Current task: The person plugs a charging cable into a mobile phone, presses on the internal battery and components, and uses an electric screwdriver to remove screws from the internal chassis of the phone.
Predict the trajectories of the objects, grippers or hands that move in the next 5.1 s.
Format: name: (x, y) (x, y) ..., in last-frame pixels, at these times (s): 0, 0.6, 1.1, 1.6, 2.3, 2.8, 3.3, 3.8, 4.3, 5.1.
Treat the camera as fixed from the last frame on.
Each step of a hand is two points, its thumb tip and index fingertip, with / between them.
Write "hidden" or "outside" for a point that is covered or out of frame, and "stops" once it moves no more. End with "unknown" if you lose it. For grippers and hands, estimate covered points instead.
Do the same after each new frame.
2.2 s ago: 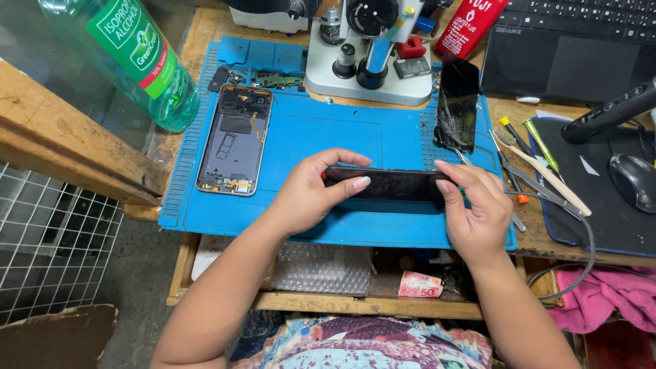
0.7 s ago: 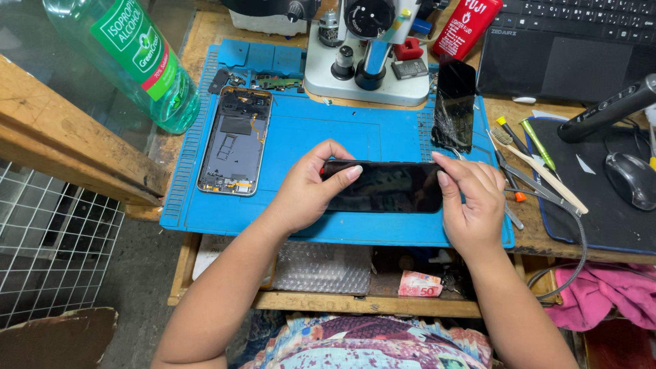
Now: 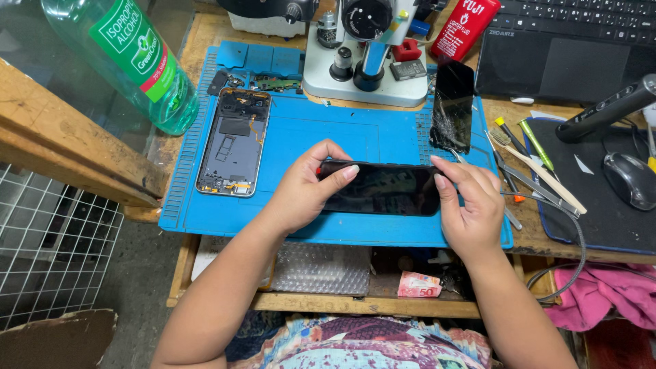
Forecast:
black smartphone with exposed battery: (380, 189) (380, 189) (384, 191) (381, 191) (379, 192) (380, 193) (380, 192) (382, 186) (382, 186) (417, 218)
gray charging cable with green light: (581, 236) (581, 236) (581, 236) (581, 236) (581, 236) (581, 236) (581, 236) (581, 236) (581, 236) (625, 246)
left hand: (354, 172)/(348, 169) (346, 173)/(342, 170) (346, 175)/(342, 172) (345, 176)/(341, 173) (353, 182)/(344, 174) (354, 182)/(345, 176) (352, 183)/(344, 178) (354, 186)/(347, 179) (354, 186)/(347, 179) (366, 234)/(382, 220)
right hand: (437, 177)/(436, 162) (444, 176)/(442, 159) (448, 181)/(446, 162) (447, 180)/(445, 162) (437, 181)/(435, 167) (436, 180)/(434, 167) (412, 198)/(434, 166) (414, 197)/(435, 167) (413, 197)/(434, 167) (443, 238)/(441, 227)

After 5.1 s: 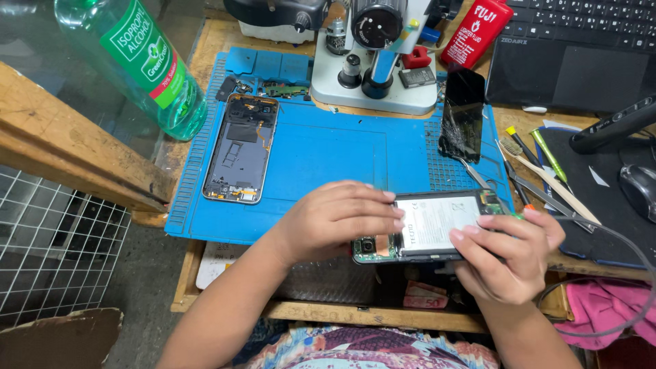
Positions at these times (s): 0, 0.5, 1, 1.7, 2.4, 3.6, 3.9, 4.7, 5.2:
black smartphone with exposed battery: (430, 227) (429, 234) (428, 237) (426, 238) (421, 239) stops
gray charging cable with green light: (646, 261) (630, 245) (634, 249) (635, 260) (639, 266) (625, 268) (625, 270) (640, 271) (642, 277)
left hand: (378, 241)/(395, 228) (364, 217)/(374, 207) (367, 221)/(377, 212) (365, 224)/(378, 210) (369, 222)/(376, 211) (367, 230)/(377, 215) (370, 231)/(377, 213) (374, 240)/(388, 227) (379, 243)/(396, 234)
right hand: (456, 247)/(454, 236) (458, 246)/(455, 250) (458, 254)/(456, 247) (455, 253)/(458, 245) (448, 253)/(453, 247) (440, 240)/(453, 235) (439, 240)/(452, 235) (442, 253)/(446, 246) (442, 247)/(450, 238)

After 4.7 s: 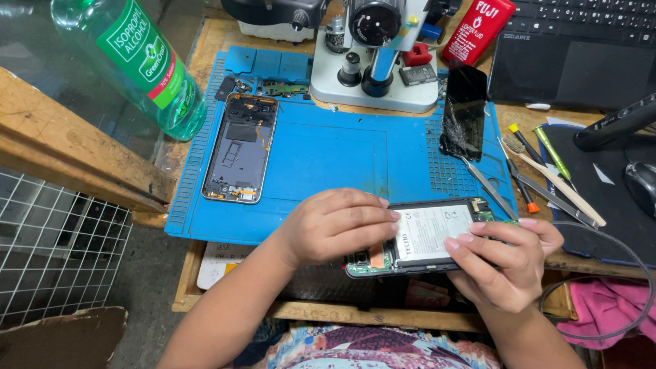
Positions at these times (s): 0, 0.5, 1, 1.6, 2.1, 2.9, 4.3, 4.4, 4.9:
black smartphone with exposed battery: (420, 238) (420, 238) (405, 212) (401, 201) (397, 200) (395, 199) (404, 205) stops
gray charging cable with green light: (648, 271) (651, 277) (633, 267) (633, 269) (627, 262) stops
left hand: (375, 240)/(390, 227) (380, 243)/(398, 234) (381, 218)/(385, 202) (379, 212)/(380, 197) (376, 212)/(377, 199) (373, 213)/(374, 199) (380, 215)/(382, 203) stops
right hand: (445, 253)/(449, 246) (444, 247)/(452, 238) (435, 220)/(449, 196) (420, 216)/(441, 185) (426, 217)/(448, 186) (424, 219)/(446, 186) (421, 217)/(440, 188) stops

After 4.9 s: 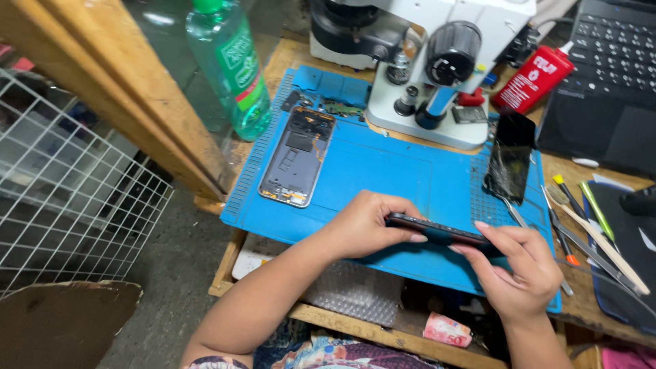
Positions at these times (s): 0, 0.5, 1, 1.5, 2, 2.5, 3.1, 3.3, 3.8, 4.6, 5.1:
black smartphone with exposed battery: (443, 234) (440, 235) (442, 234) (441, 231) (441, 232) (444, 232) (430, 212) (428, 209) (421, 207) stops
phone midframe with silver rim: (297, 156) (297, 156) (297, 156) (297, 156) (297, 156) (297, 156) (297, 156) (297, 156) (302, 147) (320, 149) (330, 147)
gray-purple phone back cover: (294, 166) (294, 166) (294, 166) (294, 166) (294, 166) (294, 166) (294, 166) (294, 166) (308, 147) (316, 163) (326, 163)
gray charging cable with green light: (630, 294) (630, 294) (630, 294) (630, 294) (630, 294) outside outside outside (645, 285) (590, 274) (590, 274)
left hand: (420, 242)/(424, 228) (418, 243)/(419, 230) (418, 242)/(422, 227) (419, 241)/(424, 226) (418, 241)/(423, 226) (420, 240)/(423, 226) (403, 190)/(387, 147) (397, 182)/(390, 144) (338, 168)/(292, 128) (332, 182)/(281, 127) (341, 180)/(289, 121)
right hand: (461, 249)/(484, 223) (459, 249)/(481, 222) (456, 250)/(481, 222) (456, 249)/(481, 221) (456, 249)/(481, 221) (466, 248)/(478, 221) (451, 213)/(445, 196) (447, 209)/(444, 193) (442, 209)/(442, 186) (442, 210)/(443, 185) (424, 198)/(429, 170)

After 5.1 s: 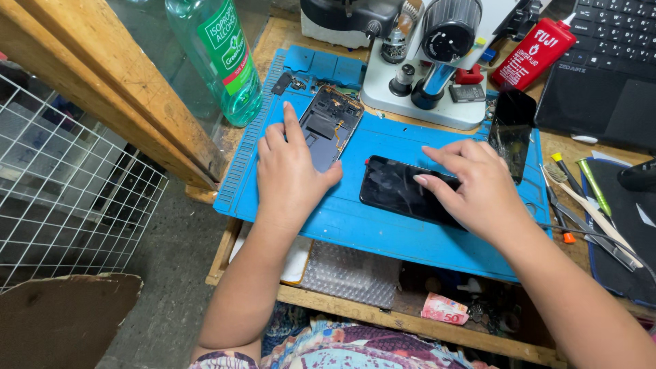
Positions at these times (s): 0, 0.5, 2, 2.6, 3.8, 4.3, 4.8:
phone midframe with silver rim: (324, 132) (324, 133) (340, 135) (352, 141) (369, 139) stops
gray-purple phone back cover: (321, 148) (321, 149) (309, 157) stops
left hand: (336, 166)/(281, 104) (340, 168)/(284, 104) (313, 132)/(315, 107) (313, 148)/(314, 126) (346, 194)/(334, 134) stops
right hand: (421, 182)/(426, 154) (382, 172)/(380, 151) (322, 200)/(332, 184) (346, 203)/(353, 196) (363, 201)/(361, 183) (365, 199)/(361, 181) (374, 193)/(370, 177)

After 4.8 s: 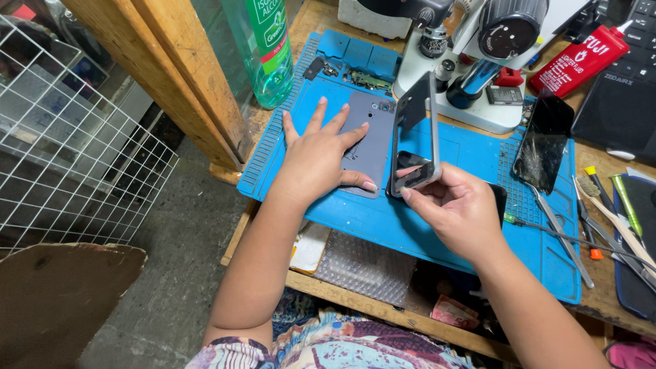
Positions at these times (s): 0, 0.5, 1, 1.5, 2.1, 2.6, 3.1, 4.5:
phone midframe with silver rim: (414, 135) (448, 125) (441, 139) (420, 141) (404, 119) (356, 125) (344, 119) (430, 156)
cream toothbrush: (620, 228) (620, 228) (620, 228) (620, 228) (620, 228) (620, 228) (620, 228) (633, 234)
left hand: (371, 192)/(367, 129) (370, 181)/(361, 126) (351, 120)/(345, 112) (356, 115)/(363, 99) (364, 144)/(367, 93) (369, 184)/(387, 90) (352, 185)/(376, 86) (417, 190)/(429, 119)
right hand: (407, 193)/(405, 176) (461, 187)/(460, 167) (480, 206)/(477, 182) (468, 204)/(467, 181) (435, 200)/(436, 186) (419, 203)/(425, 197) (444, 207)/(445, 199) (641, 250)/(650, 245)

